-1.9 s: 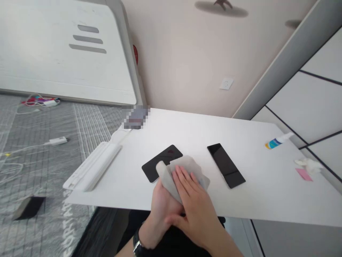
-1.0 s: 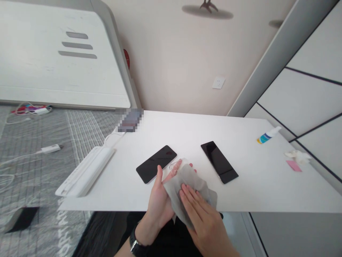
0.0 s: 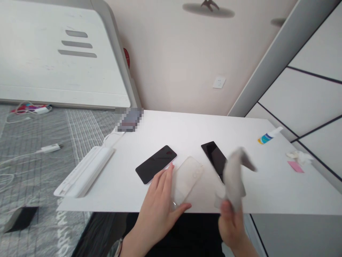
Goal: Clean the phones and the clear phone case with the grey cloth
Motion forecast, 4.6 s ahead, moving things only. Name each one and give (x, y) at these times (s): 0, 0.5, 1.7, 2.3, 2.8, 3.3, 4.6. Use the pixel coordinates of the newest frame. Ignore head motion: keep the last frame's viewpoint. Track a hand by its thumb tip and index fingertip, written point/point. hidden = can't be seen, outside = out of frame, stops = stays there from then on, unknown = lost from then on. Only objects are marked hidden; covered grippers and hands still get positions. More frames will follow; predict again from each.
grey cleaning cloth: (234, 178) (190, 184) (184, 201) (183, 198) (194, 195) (179, 196) (177, 194)
clear phone case: (186, 181) (191, 169) (199, 176) (200, 175) (199, 175) (197, 176) (196, 174)
left hand: (186, 197)/(175, 164) (176, 197)/(168, 164) (175, 243)/(192, 196) (170, 233)/(191, 194) (193, 211)/(205, 182) (166, 227)/(185, 192) (167, 227)/(183, 189)
right hand: (214, 197)/(228, 168) (176, 226)/(178, 180) (207, 187)/(191, 171) (206, 187)/(194, 169) (206, 182)/(197, 172) (206, 191)/(193, 169) (205, 191)/(193, 169)

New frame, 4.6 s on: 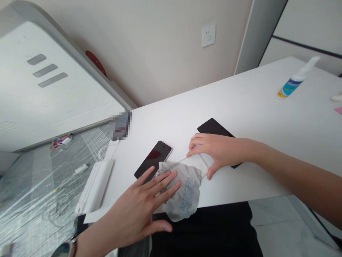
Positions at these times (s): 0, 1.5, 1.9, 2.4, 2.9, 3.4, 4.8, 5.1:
grey cleaning cloth: (181, 190) (178, 130) (181, 129) (181, 129) (181, 129) (181, 129) (181, 129) (174, 129)
clear phone case: (194, 166) (182, 174) (182, 175) (182, 175) (185, 173) (183, 172) (178, 179) (162, 169)
lilac phone with black screen: (153, 160) (153, 160) (151, 166) (145, 174) (177, 176) (181, 172) (177, 178) (161, 169)
left hand: (170, 231)/(181, 186) (158, 138)/(144, 110) (152, 183)/(146, 160) (136, 188)/(136, 164) (163, 191)/(173, 171) (171, 189)/(180, 169) (169, 197)/(155, 170) (166, 185)/(144, 163)
right hand: (208, 183)/(189, 161) (205, 182)/(188, 158) (204, 181)/(187, 159) (204, 182)/(187, 158) (206, 185)/(188, 157) (207, 185)/(189, 157) (188, 147)/(183, 139) (172, 129)/(172, 130)

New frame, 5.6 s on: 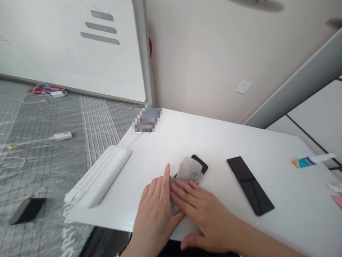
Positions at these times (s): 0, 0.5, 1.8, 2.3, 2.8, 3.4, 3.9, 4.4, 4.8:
grey cleaning cloth: (187, 175) (220, 135) (242, 134) (241, 132) (235, 144) (302, 238) (275, 192) (240, 192) (241, 189)
lilac phone with black screen: (193, 170) (186, 179) (179, 179) (177, 176) (193, 180) stops
black phone: (250, 186) (250, 186) (203, 179) (211, 182) stops
left hand: (186, 199)/(170, 167) (185, 199)/(173, 168) (186, 203)/(192, 180) (180, 196)/(189, 180) (188, 190)/(198, 170) (251, 198)/(241, 201) (252, 210)/(253, 203) (233, 199)/(226, 166) (217, 190)/(222, 165)
right hand: (186, 236)/(175, 184) (233, 143)/(221, 137) (191, 191)/(200, 162) (222, 141)/(221, 139) (248, 133)/(240, 137) (336, 189)/(300, 183) (317, 209)/(304, 211) (241, 188)/(240, 164) (259, 178)/(255, 162)

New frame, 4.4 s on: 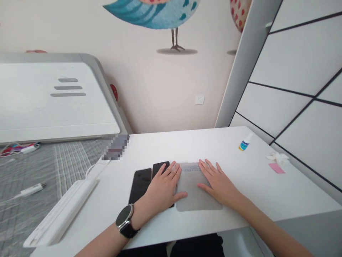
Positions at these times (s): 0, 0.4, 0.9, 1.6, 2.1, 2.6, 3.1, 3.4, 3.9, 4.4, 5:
lilac phone with black screen: (140, 186) (140, 186) (140, 186) (140, 186) (140, 186) (140, 186) (140, 186) (140, 186) (135, 192) (124, 188) (152, 169)
small spray bottle: (245, 143) (245, 143) (240, 140) (214, 172) (214, 178) (216, 174) (243, 140) (248, 142) (244, 145) stops
left hand: (189, 195)/(184, 169) (176, 192)/(178, 169) (168, 186)/(175, 168) (162, 178)/(167, 160) (162, 178)/(167, 161) (162, 177)/(167, 161) (163, 175)/(167, 162) (153, 165)/(154, 156) (145, 211)/(142, 187) (127, 201)/(121, 175) (148, 171)/(158, 153)
right hand: (196, 184)/(196, 163) (205, 170)/(203, 158) (234, 138)/(237, 135) (205, 175)/(198, 165) (208, 181)/(199, 173) (209, 177)/(203, 165) (235, 141)/(240, 138) (235, 144)/(243, 141) (226, 167)/(227, 159) (178, 177)/(174, 176) (168, 160)/(162, 157)

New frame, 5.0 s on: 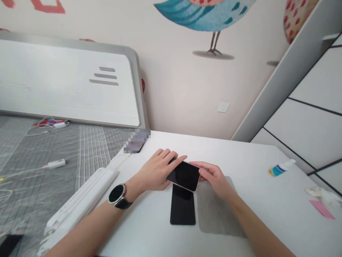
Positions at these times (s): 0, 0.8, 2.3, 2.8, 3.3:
clear phone case: (184, 176) (180, 183) (182, 177) (180, 179) (188, 167)
lilac phone with black screen: (183, 175) (178, 183) (179, 177) (178, 179) (170, 159)
left hand: (172, 173)/(185, 157) (165, 173)/(181, 165) (169, 174)/(181, 156) (180, 199)/(184, 161) (177, 173)/(173, 150)
right hand: (198, 167)/(189, 162) (193, 188)/(184, 176) (191, 188)/(189, 180) (191, 191)/(187, 178) (191, 171)/(189, 163)

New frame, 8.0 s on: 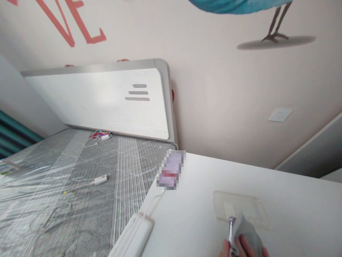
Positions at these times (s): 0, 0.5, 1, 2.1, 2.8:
lilac phone with black screen: hidden hidden (232, 251) (245, 232) hidden

